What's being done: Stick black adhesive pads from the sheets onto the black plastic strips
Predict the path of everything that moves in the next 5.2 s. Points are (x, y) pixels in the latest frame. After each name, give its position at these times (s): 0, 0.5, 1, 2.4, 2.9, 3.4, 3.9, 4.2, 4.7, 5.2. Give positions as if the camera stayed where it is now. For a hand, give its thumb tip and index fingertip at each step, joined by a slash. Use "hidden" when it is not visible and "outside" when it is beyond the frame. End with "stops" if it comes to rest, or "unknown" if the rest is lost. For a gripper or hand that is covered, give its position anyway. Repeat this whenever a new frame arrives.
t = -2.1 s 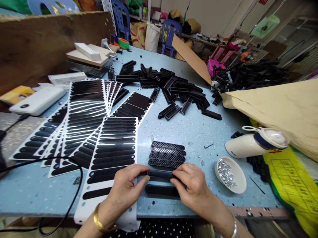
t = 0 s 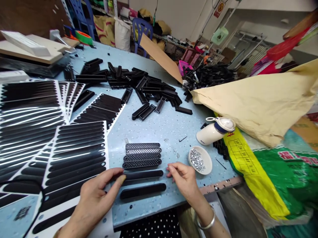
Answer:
white backing sheet of black pads: (76, 173) (76, 173) (52, 231) (11, 162) (42, 163) stops
black plastic strip: (143, 177) (140, 184) stops
black plastic strip: (142, 164) (142, 164) (142, 164) (142, 164) (142, 164) (142, 164) (142, 164) (142, 164) (137, 167) (140, 172)
black adhesive pad: (143, 175) (140, 183) stops
black adhesive pad: hidden hidden outside hidden hidden outside (144, 200) (158, 172) (154, 165) (140, 169)
left hand: (123, 176)/(124, 172) (92, 196)/(94, 188) outside unknown
right hand: (170, 167)/(166, 170) (166, 178)/(162, 187) outside unknown

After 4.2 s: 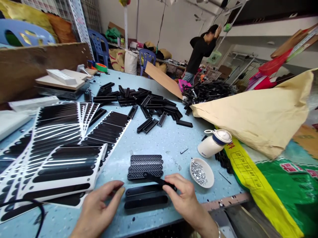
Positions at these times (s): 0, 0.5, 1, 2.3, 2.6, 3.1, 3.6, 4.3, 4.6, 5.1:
black plastic strip: (142, 177) (141, 177) (144, 182) (141, 183) (141, 182) (142, 182) (142, 182) (143, 181) (148, 181) (148, 178)
black adhesive pad: (160, 181) (157, 175) (144, 179) (141, 180) (141, 179) (142, 180) (142, 179) (143, 179) (148, 179) (148, 177)
left hand: (123, 189)/(124, 186) (127, 181)/(128, 175) (128, 184)/(130, 180) (127, 184)/(131, 180) (128, 184)/(131, 178) (127, 185)/(134, 178) (129, 184)/(136, 178) (130, 184)/(137, 178) (130, 182)/(137, 177) (129, 186)/(132, 177)
right hand: (167, 187)/(163, 184) (165, 177)/(161, 175) (158, 180)/(154, 178) (154, 180)/(149, 180) (153, 179)/(148, 180) (154, 180)/(149, 181) (153, 180)/(149, 180) (153, 180)/(148, 177) (164, 179)/(161, 174) (170, 180)/(168, 174)

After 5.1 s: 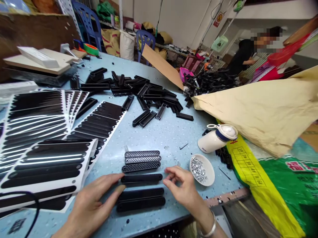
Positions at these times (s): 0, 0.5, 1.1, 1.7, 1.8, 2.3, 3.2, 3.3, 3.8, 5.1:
black plastic strip: (142, 180) (149, 178) (145, 180) (141, 178) (141, 178) (140, 179) (144, 176) (143, 179) (145, 187) (140, 183)
black adhesive pad: (142, 178) (164, 179) (160, 177) (155, 176) (155, 176) (155, 177) (159, 175) (158, 179) (150, 184) (139, 180)
thin black pick tool: (225, 173) (220, 167) (177, 182) (163, 180) (163, 181) (161, 179) (216, 165) (219, 164) stops
left hand: (119, 190)/(123, 178) (153, 177)/(160, 173) (152, 179)/(159, 181) (150, 181)/(158, 183) (150, 181)/(158, 183) (151, 180)/(158, 179) (150, 181)/(154, 175) (151, 179)/(156, 177) (141, 184)/(150, 178) (121, 186)/(130, 180)
right hand: (167, 181)/(164, 174) (227, 171)/(225, 174) (184, 184)/(178, 184) (169, 180)/(164, 186) (168, 180)/(163, 186) (163, 178)/(161, 185) (203, 180)/(200, 181) (184, 184)/(181, 186) (159, 178)/(159, 184) (158, 172)/(161, 182)

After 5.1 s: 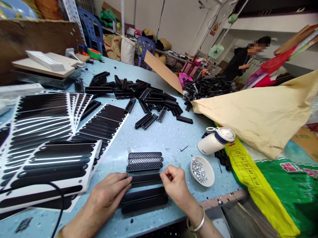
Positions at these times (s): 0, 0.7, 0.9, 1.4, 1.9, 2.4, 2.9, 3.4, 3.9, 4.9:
white backing sheet of black pads: (52, 171) (52, 171) (52, 171) (52, 171) (52, 171) (65, 174) (75, 188) (75, 194) (77, 198) (54, 175)
black plastic strip: (146, 182) (145, 181) (145, 180) (146, 185) (146, 176) (136, 188) (150, 185) stops
black adhesive pad: hidden hidden hidden hidden hidden hidden hidden (57, 225) (72, 191) hidden
left hand: (128, 185)/(136, 180) (127, 184)/(135, 180) (128, 185)/(134, 180) (128, 188)/(137, 185) (63, 210)/(69, 199) outside (24, 237)/(25, 225) outside/(34, 233) (26, 218)/(36, 212) unknown
right hand: (162, 173)/(165, 182) (162, 173)/(166, 181) (164, 171)/(166, 178) (162, 173)/(165, 187) (148, 177)/(156, 187) (109, 196)/(106, 192) (58, 213)/(51, 203) (58, 218)/(53, 204) (82, 181)/(81, 178) unknown

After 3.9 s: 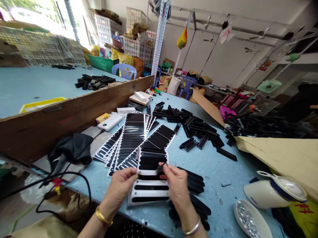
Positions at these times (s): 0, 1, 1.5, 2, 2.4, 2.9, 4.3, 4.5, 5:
white backing sheet of black pads: (150, 178) (142, 159) stops
black plastic strip: (198, 204) (198, 204) (198, 204) (198, 204) (199, 197) (186, 197) stops
black plastic strip: (194, 188) (194, 188) (194, 188) (194, 188) (194, 188) (188, 180) (187, 187) stops
black adhesive pad: (198, 202) (198, 202) (198, 202) (198, 202) (200, 197) (186, 196) stops
black adhesive pad: (158, 170) hidden hidden (204, 213) (217, 198) (209, 185) (188, 184) stops

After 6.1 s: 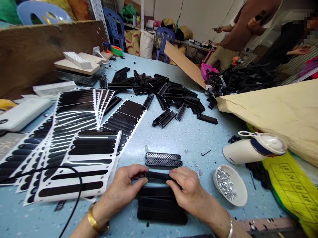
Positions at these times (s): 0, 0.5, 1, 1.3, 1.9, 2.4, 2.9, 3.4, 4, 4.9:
white backing sheet of black pads: (83, 165) (83, 165) (83, 165) (83, 165) (83, 165) (83, 165) (83, 165) (83, 165) (81, 167) outside
black plastic strip: (157, 178) (158, 178) (158, 178) (158, 178) (157, 179) (159, 178) (160, 178) (166, 181) (151, 202) (141, 231)
black adhesive pad: (157, 176) (158, 175) (158, 176) (158, 175) (157, 176) (159, 175) (160, 175) (168, 179) (149, 200) (141, 228)
left hand: (147, 178)/(151, 173) (147, 177)/(151, 175) (147, 177)/(151, 174) (147, 177)/(151, 174) (148, 174)/(152, 173) (150, 171)/(151, 176) (150, 171)/(151, 176) (160, 172)/(154, 173) (62, 208)/(81, 188) outside
right hand: (170, 179)/(166, 179) (170, 179)/(165, 180) (170, 178)/(166, 180) (170, 179)/(165, 180) (169, 178)/(166, 182) (168, 178)/(166, 176) (172, 179)/(168, 173) (179, 173)/(178, 177) (158, 201)/(152, 195) unknown

